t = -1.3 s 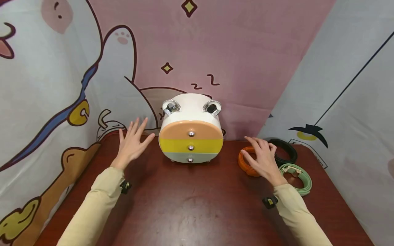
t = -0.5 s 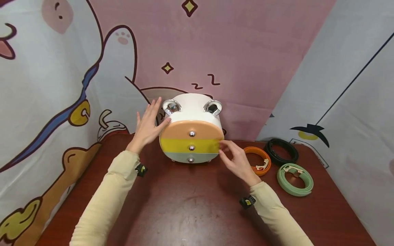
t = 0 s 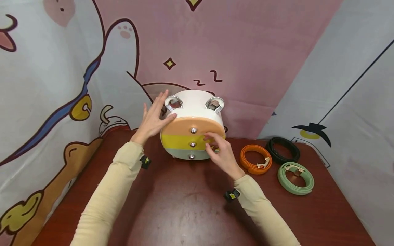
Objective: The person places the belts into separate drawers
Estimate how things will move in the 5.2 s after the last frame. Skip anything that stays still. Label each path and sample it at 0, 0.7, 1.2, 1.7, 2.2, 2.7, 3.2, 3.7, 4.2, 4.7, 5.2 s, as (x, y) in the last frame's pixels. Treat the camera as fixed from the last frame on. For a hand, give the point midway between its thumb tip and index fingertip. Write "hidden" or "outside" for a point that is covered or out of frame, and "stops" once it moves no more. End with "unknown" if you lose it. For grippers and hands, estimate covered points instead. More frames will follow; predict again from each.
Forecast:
peach-orange drawer: (193, 128) (193, 128) (193, 128) (193, 128) (193, 130) (193, 131) (193, 132) (192, 134) (192, 135) (193, 137) (193, 139)
right hand: (210, 141) (198, 133) (194, 133) (196, 131) (196, 134) (196, 137) (195, 139) (196, 143) (196, 148) (195, 151) (195, 155)

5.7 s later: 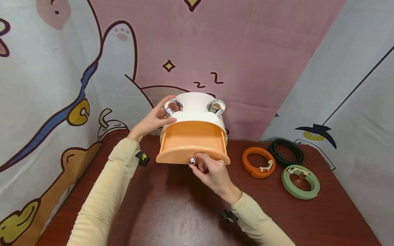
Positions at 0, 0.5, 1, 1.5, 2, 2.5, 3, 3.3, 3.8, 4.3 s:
right hand: (196, 163) (197, 166) (198, 166) (208, 161) (219, 152) (230, 146) (237, 144) (241, 146) (247, 150) (253, 156)

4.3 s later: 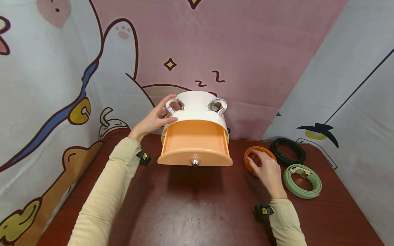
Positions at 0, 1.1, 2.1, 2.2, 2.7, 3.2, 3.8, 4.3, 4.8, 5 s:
coiled orange belt: (260, 161) (260, 161) (255, 162) (255, 162) (253, 162) (250, 163) (249, 165) (246, 164) (246, 163) (247, 161)
right hand: (255, 155) (274, 158) (272, 158) (272, 158) (271, 157) (266, 156) (265, 158) (263, 157) (263, 154) (264, 152)

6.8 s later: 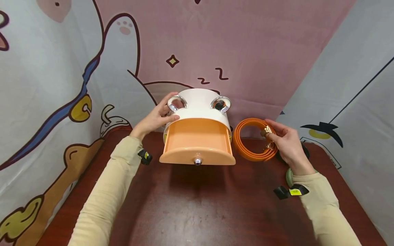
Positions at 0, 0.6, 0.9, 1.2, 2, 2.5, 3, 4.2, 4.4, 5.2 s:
coiled orange belt: (255, 139) (254, 137) (250, 135) (245, 133) (229, 128) (213, 130) (207, 134) (206, 136) (206, 136) (203, 139)
right hand: (270, 126) (267, 121) (262, 119) (257, 117) (240, 112) (224, 114) (217, 117) (217, 122) (216, 122) (212, 124)

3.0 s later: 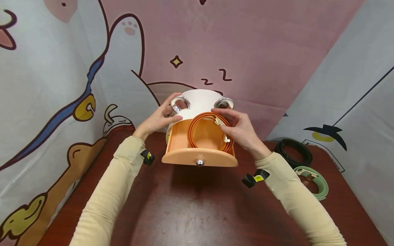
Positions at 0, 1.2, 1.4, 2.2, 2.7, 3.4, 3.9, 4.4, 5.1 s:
coiled orange belt: (211, 135) (209, 138) (209, 138) (206, 140) (205, 144) stops
right hand: (220, 118) (220, 123) (219, 124) (215, 125) (211, 132) (218, 136) (217, 154) (219, 167) (206, 179)

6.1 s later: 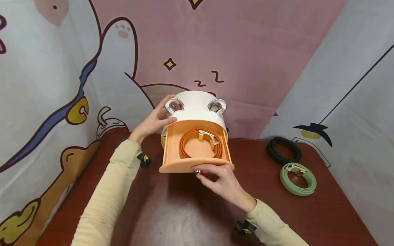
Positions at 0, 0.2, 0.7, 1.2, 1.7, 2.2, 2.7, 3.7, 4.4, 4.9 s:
peach-orange drawer: (196, 151) (197, 151) (197, 151) (196, 150) (194, 147) (194, 143) (194, 137) (194, 131) stops
right hand: (199, 173) (199, 173) (199, 174) (198, 172) (196, 168) (196, 157) (196, 143) (196, 134) (196, 135) (201, 138)

